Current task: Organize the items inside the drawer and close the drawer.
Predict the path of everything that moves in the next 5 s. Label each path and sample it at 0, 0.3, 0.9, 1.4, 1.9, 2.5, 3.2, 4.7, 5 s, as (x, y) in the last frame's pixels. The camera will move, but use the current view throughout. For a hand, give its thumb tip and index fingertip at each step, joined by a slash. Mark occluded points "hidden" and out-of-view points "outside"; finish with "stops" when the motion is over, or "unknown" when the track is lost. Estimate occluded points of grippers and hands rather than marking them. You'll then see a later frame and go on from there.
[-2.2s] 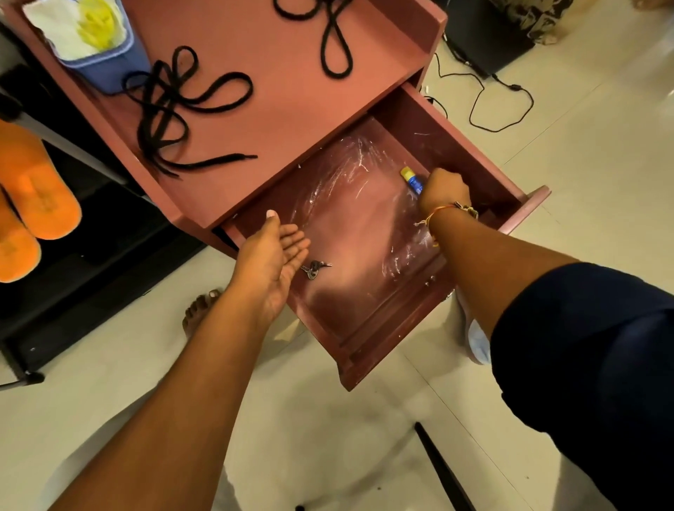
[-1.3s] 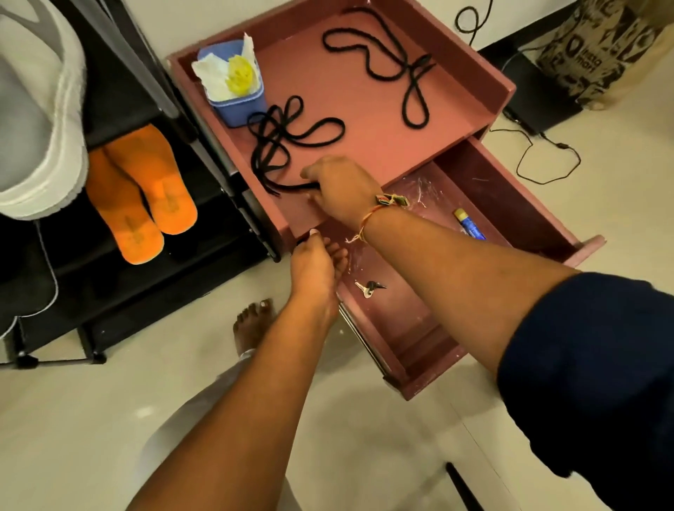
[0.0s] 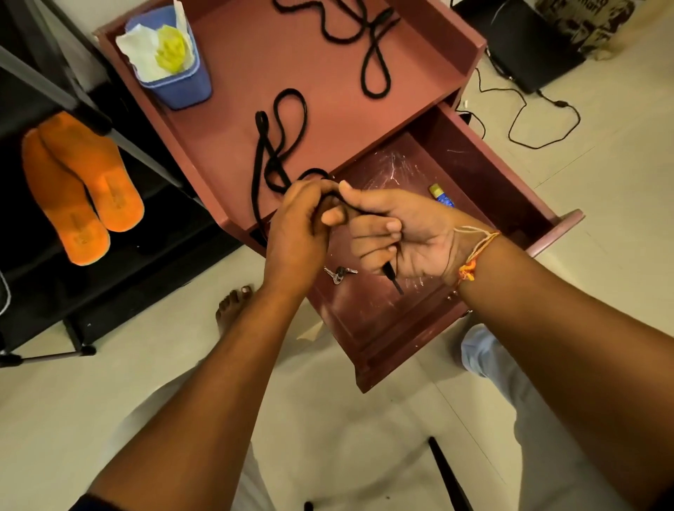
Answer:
black shoelace: (286, 169) (316, 173) (350, 241) (393, 195) (378, 216) (412, 161) (410, 181) (403, 171) (383, 210)
left hand: (326, 201)/(337, 185) (351, 213)/(356, 201) (351, 186)/(346, 192) (387, 225)/(395, 234) (365, 190)/(356, 195) (402, 239)/(407, 237) (376, 213)/(382, 226) (411, 240)/(394, 251) (353, 188)/(354, 195)
right hand: (341, 187)/(331, 219) (401, 111)/(368, 106) (353, 177)/(362, 226) (408, 104)/(395, 112) (358, 167)/(366, 228) (438, 97)/(394, 105) (433, 91)/(397, 134) (446, 102)/(368, 131) (379, 138)/(347, 221)

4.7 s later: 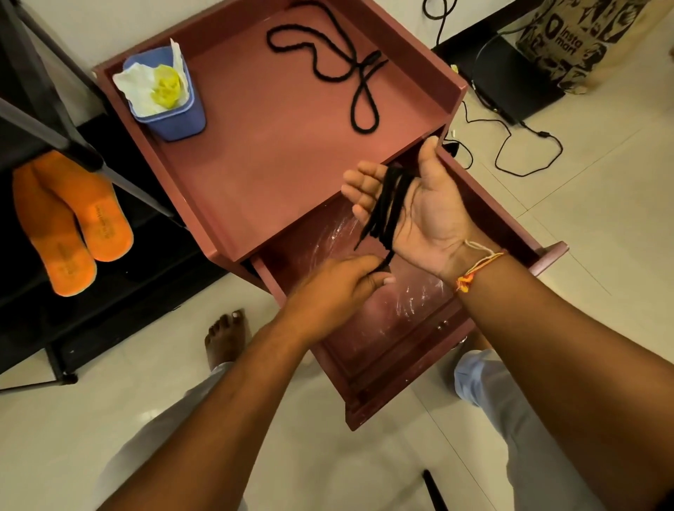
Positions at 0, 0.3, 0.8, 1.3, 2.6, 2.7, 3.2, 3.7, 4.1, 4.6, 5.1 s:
black shoelace: (390, 208) (369, 245) (383, 211) (367, 212) (346, 219) (337, 222) (337, 227) (338, 250) (325, 259) (318, 259) (312, 261)
left hand: (397, 276)/(382, 285) (340, 224)/(341, 231) (364, 252)/(366, 265) (365, 248)/(360, 232) (340, 242)/(339, 242) (334, 242)/(332, 242) (326, 244)/(326, 242) (324, 255)/(325, 256) (305, 264)/(302, 259) (315, 263)/(298, 262) (307, 238)/(303, 232)
right hand: (429, 143)/(355, 169) (365, 177)/(335, 256) (403, 153)/(365, 163) (389, 167)/(343, 180) (371, 170)/(327, 209) (345, 181)/(319, 215) (328, 234)/(321, 234) (331, 259)/(337, 257) (327, 259)/(334, 254) (342, 240)/(351, 235) (360, 147)/(354, 124)

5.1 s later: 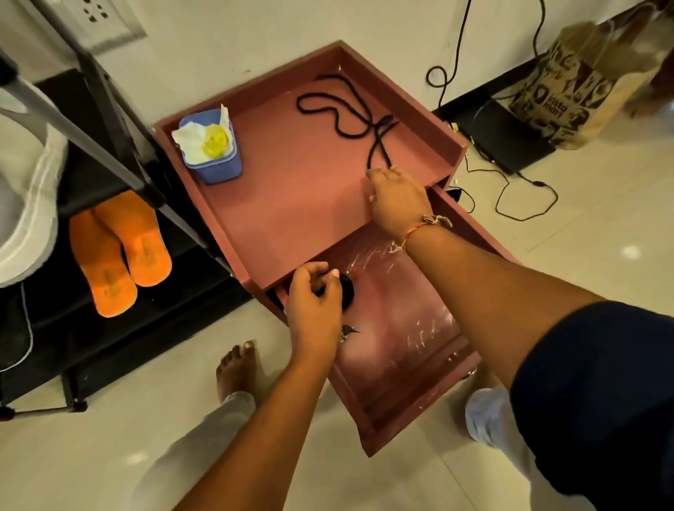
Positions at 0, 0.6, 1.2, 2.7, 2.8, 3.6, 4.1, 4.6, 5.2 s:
black shoelace: (358, 118) (351, 128) (338, 167) (329, 195) (329, 199) (336, 228) (375, 223) (365, 250) (388, 218)
left hand: (331, 269)/(328, 263) (332, 255)/(330, 251) (309, 236)/(319, 216) (358, 263)/(361, 254) (353, 255)/(358, 251) (351, 250)/(357, 246) (355, 253)/(345, 266) (341, 237)/(339, 246) (380, 266)/(383, 266)
right hand: (376, 192)/(372, 173) (362, 205)/(356, 205) (338, 256)/(337, 217) (407, 165)/(372, 172) (371, 189)/(351, 214) (378, 178)/(347, 208) (405, 152)/(375, 151) (344, 209)/(349, 270) (390, 172)/(361, 182)

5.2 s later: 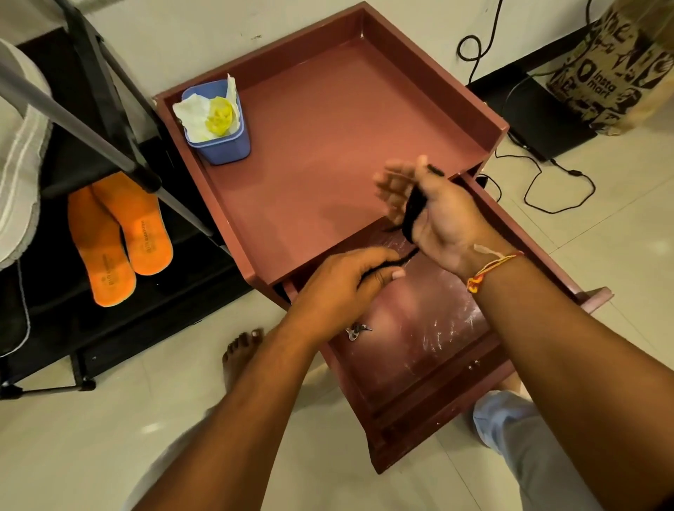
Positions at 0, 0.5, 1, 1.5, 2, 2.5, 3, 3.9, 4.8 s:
black shoelace: (414, 213) (393, 229) (374, 227) (362, 228) (346, 235) (355, 241) (409, 274) (441, 230) outside
reddish-brown drawer: (423, 316) (423, 316) (423, 316) (423, 316) (423, 316) (423, 316) (423, 316) (423, 316) (437, 315)
left hand: (401, 269)/(404, 268) (369, 249)/(371, 254) (377, 252)/(375, 240) (367, 244)/(364, 232) (339, 246)/(340, 240) (340, 244)/(337, 246) (383, 272)/(391, 273) (411, 272)/(393, 266) (453, 439)/(439, 406)
right hand: (418, 159)/(383, 169) (401, 154)/(382, 181) (384, 180)/(341, 201) (395, 176)/(329, 212) (354, 205)/(340, 226) (382, 216)/(379, 232) (383, 270)/(371, 276) (431, 238)/(434, 227) (539, 310)/(538, 303)

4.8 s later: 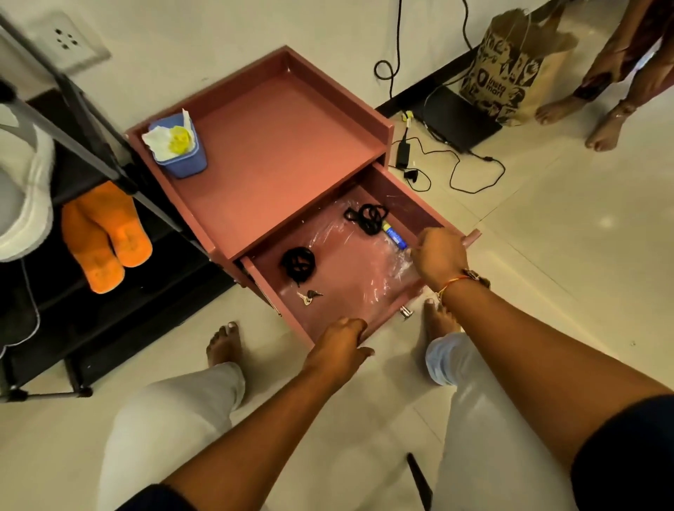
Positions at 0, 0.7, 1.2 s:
reddish-brown drawer: (353, 261) (336, 244) (332, 222)
left hand: (373, 346)/(364, 328) (326, 309)/(322, 295) (289, 264)/(257, 226)
right hand: (423, 247)/(424, 244) (374, 258)/(380, 263) (346, 226)/(338, 222)

